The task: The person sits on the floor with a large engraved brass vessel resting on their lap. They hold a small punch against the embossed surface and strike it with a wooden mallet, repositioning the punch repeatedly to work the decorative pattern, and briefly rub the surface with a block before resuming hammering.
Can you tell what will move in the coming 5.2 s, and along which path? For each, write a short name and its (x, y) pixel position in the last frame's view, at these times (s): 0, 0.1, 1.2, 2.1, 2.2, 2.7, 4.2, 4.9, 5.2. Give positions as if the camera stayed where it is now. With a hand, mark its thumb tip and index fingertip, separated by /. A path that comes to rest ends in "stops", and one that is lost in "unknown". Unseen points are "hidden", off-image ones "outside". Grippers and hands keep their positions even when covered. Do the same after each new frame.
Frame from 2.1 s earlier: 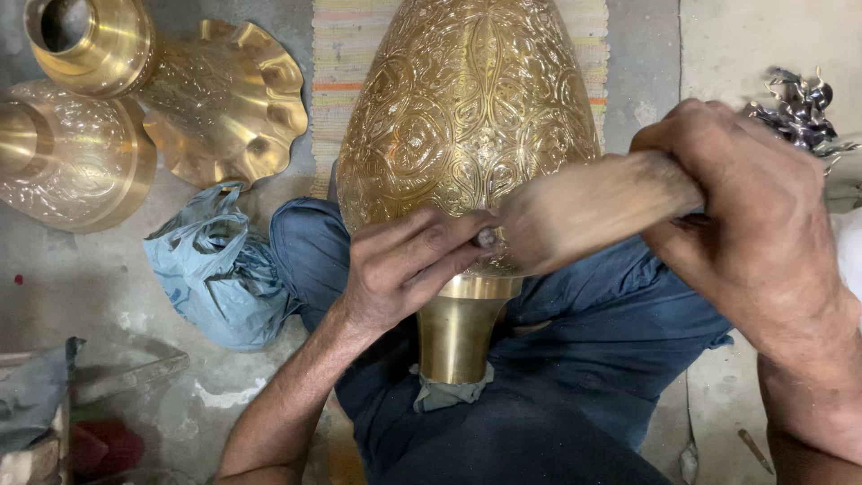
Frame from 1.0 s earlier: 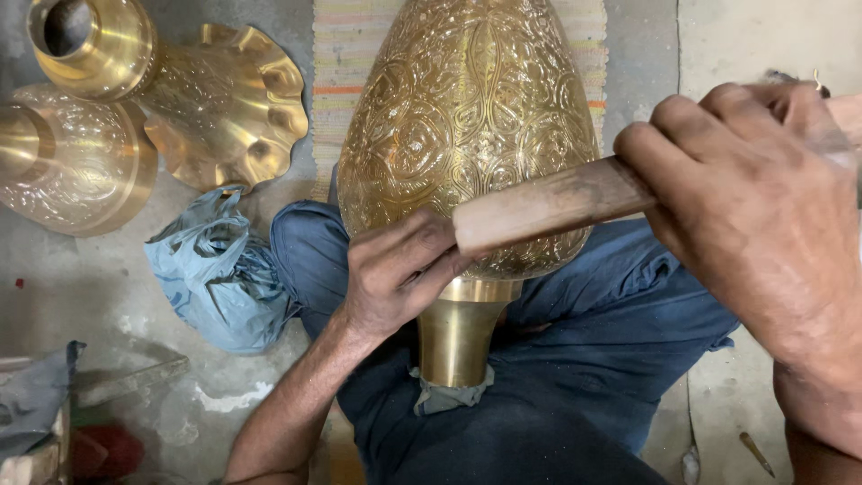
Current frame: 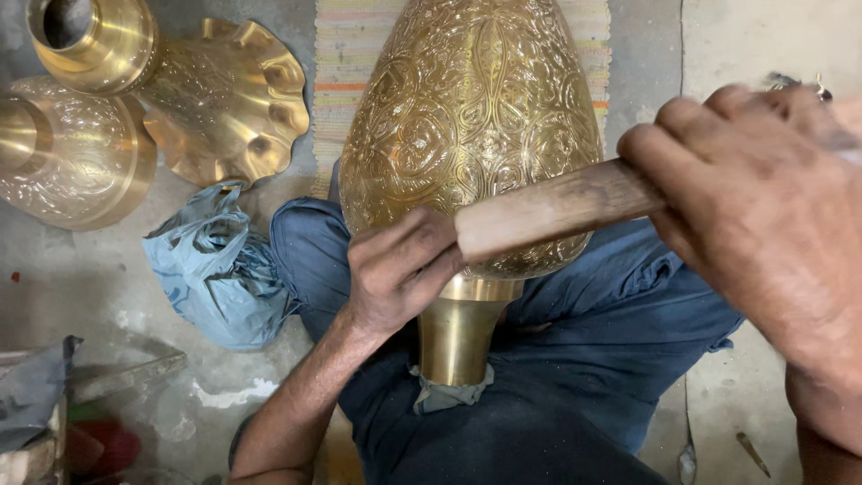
wooden mallet stick: (637, 186) (638, 181) (615, 182) (616, 189) (606, 184) (625, 181) (622, 160) (620, 190) (614, 201)
left hand: (472, 247)/(462, 226) (476, 250)/(470, 217) (468, 242)/(459, 209) (462, 248)/(452, 214) (466, 249)/(453, 215) (470, 246)/(454, 229) (468, 252)/(456, 225) (462, 253)/(450, 242) (441, 256)/(443, 226)
right hand: (642, 186)/(650, 145) (634, 175)/(645, 136) (639, 173)/(634, 130) (647, 186)/(633, 139) (642, 195)/(634, 141) (639, 187)/(636, 144) (620, 181)/(637, 125) (629, 201)/(628, 148) (647, 199)/(628, 146)

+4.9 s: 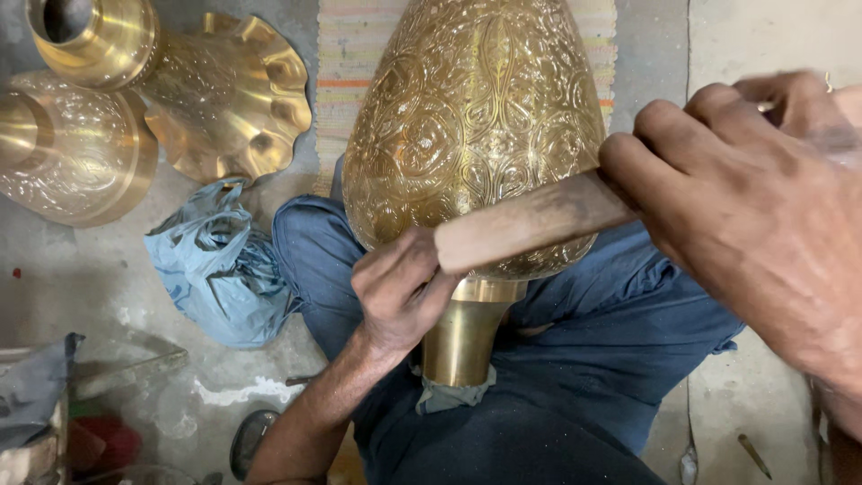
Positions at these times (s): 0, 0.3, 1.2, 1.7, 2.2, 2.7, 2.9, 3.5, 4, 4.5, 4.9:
wooden mallet stick: (626, 191) (620, 202) (628, 190) (620, 196) (621, 194) (591, 212) (598, 223) (615, 229) (628, 160) (622, 158) (611, 162)
left hand: (466, 253)/(454, 242) (444, 256)/(447, 226) (462, 254)/(442, 233) (455, 255)/(436, 239) (460, 256)/(439, 245) (455, 262)/(428, 238) (457, 263)/(438, 249) (456, 271)/(437, 239) (463, 239)/(439, 219) (481, 242)/(455, 231) (461, 244)/(435, 233)
right hand: (635, 202)/(635, 149) (654, 201)/(636, 147) (649, 197)/(644, 154) (635, 201)/(624, 149) (642, 200)/(629, 153) (607, 219)/(609, 164) (622, 222)/(610, 169) (618, 223)/(613, 167) (629, 167)/(643, 135) (635, 152)/(605, 98) (649, 150)/(608, 87)

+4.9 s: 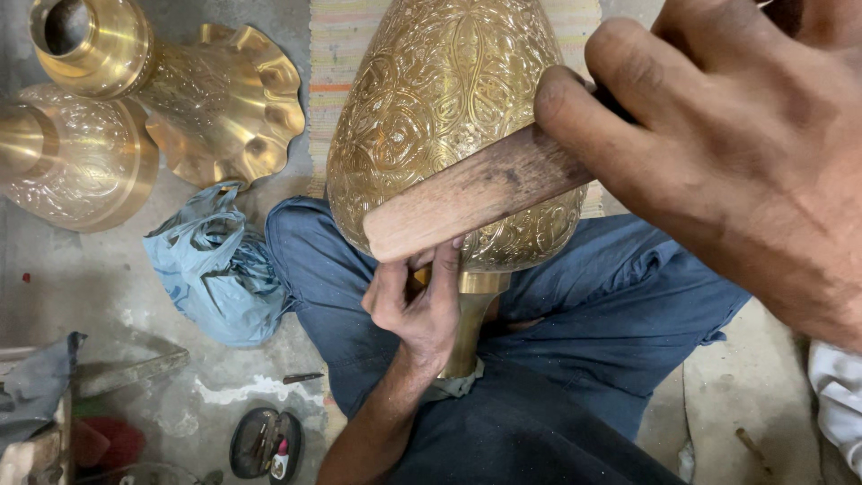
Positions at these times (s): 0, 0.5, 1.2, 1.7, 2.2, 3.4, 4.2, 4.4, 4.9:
wooden mallet stick: (579, 151) (564, 158) (570, 162) (557, 178) (552, 165) (563, 169) (578, 174) (581, 171) (593, 170)
left hand: (448, 239)/(422, 229) (451, 241)/(430, 236) (453, 242)/(419, 231) (452, 251)/(426, 246) (451, 238)/(429, 235) (447, 240)/(419, 236) (450, 247)/(429, 235) (460, 244)/(430, 231) (461, 243)/(438, 235)
right hand: (616, 138)/(571, 78) (597, 139)/(559, 91) (585, 151)/(586, 110) (595, 165)/(577, 124) (594, 138)/(582, 102) (596, 172)/(589, 112) (598, 173)/(600, 131) (597, 167)/(591, 116) (631, 158)/(610, 123)

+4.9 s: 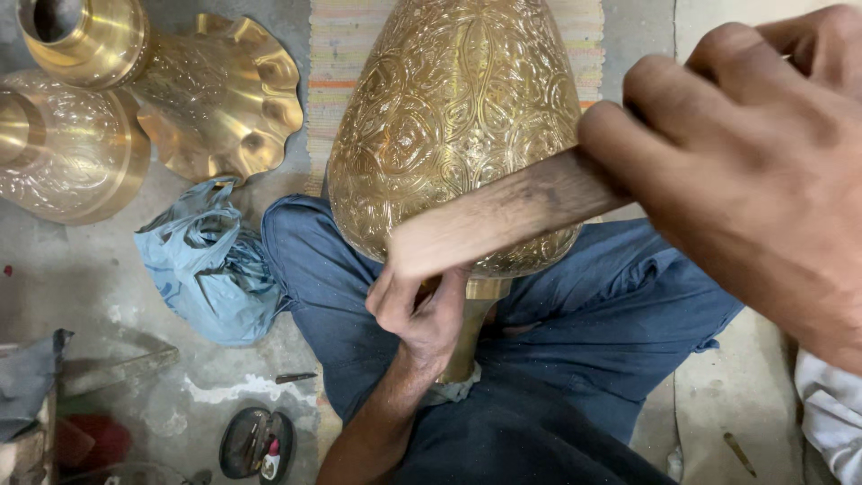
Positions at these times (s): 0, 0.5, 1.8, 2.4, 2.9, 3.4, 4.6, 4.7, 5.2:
wooden mallet stick: (599, 179) (579, 193) (605, 176) (602, 201) (602, 189) (599, 180) (591, 170) (604, 165) (611, 172)
left hand: (462, 247)/(439, 239) (466, 254)/(445, 249) (455, 246)/(428, 232) (457, 269)/(440, 256) (457, 269)/(439, 254) (458, 257)/(440, 253) (459, 257)/(440, 251) (457, 266)/(433, 257) (450, 261)/(432, 242)
right hand: (637, 169)/(619, 134) (642, 192)/(615, 129) (627, 169)/(611, 115) (616, 185)/(610, 152) (591, 197)/(582, 147) (577, 171)/(577, 149) (580, 153)/(589, 135) (591, 155)/(601, 144) (592, 149)/(617, 141)

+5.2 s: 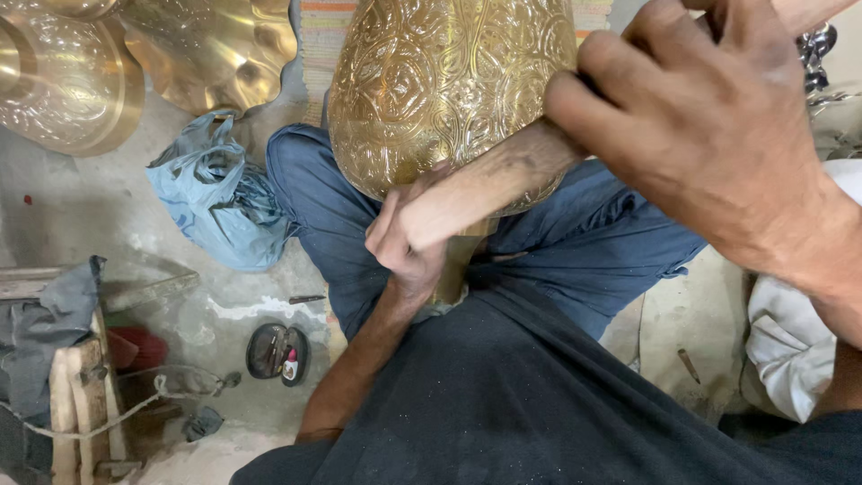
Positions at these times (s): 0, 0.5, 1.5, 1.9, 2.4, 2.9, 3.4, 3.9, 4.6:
wooden mallet stick: (593, 124) (583, 132) (562, 159) (564, 152) (552, 161) (557, 196) (562, 162) (577, 146) (558, 137)
left hand: (444, 200)/(427, 183) (443, 202)/(424, 199) (418, 232)/(404, 189) (432, 223)/(410, 207) (432, 215)/(417, 202) (431, 217)/(415, 207) (448, 226)/(419, 195) (449, 220)/(411, 179) (439, 207)/(431, 203)
right hand: (578, 100)/(601, 94) (574, 115)/(587, 98) (567, 132)/(571, 114) (569, 114)/(586, 110) (567, 137)/(577, 115) (572, 129)/(589, 103) (582, 134)/(578, 107) (572, 116)/(576, 108) (580, 153)/(571, 100)

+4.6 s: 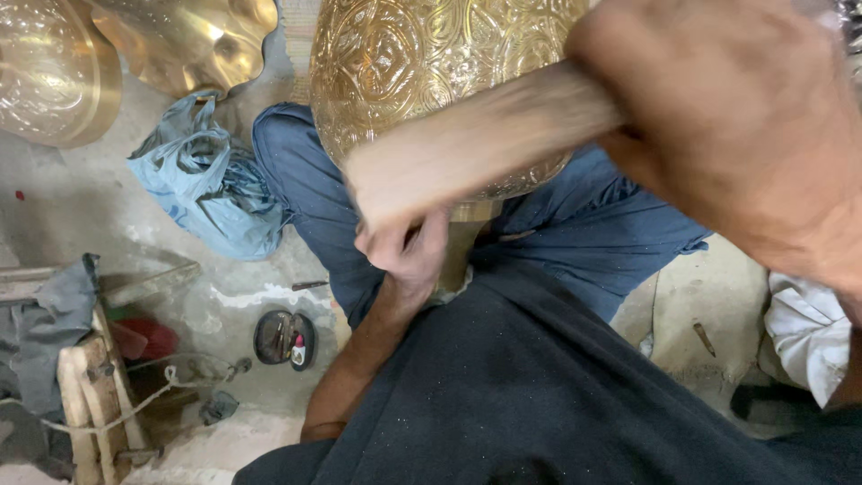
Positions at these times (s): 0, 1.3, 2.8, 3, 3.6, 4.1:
wooden mallet stick: (566, 108) (675, 124) (490, 329) (480, 340) (614, 213) (609, 122)
small metal punch: hidden (346, 205) hidden hidden (374, 244) (432, 129)
large engraved brass vessel: (444, 90) (444, 90) (476, 147) (468, 149) (472, 136) (472, 136)
left hand: (438, 187)/(429, 184) (346, 200)/(356, 205) (413, 280)/(416, 257) (411, 273)/(421, 255) (387, 259)/(376, 241) (452, 147)/(431, 118)
right hand: (591, 125)/(580, 63) (623, 131)/(613, 132) (487, 363)/(490, 307) (466, 368)/(472, 304) (593, 239)/(627, 231) (590, 162)/(633, 135)

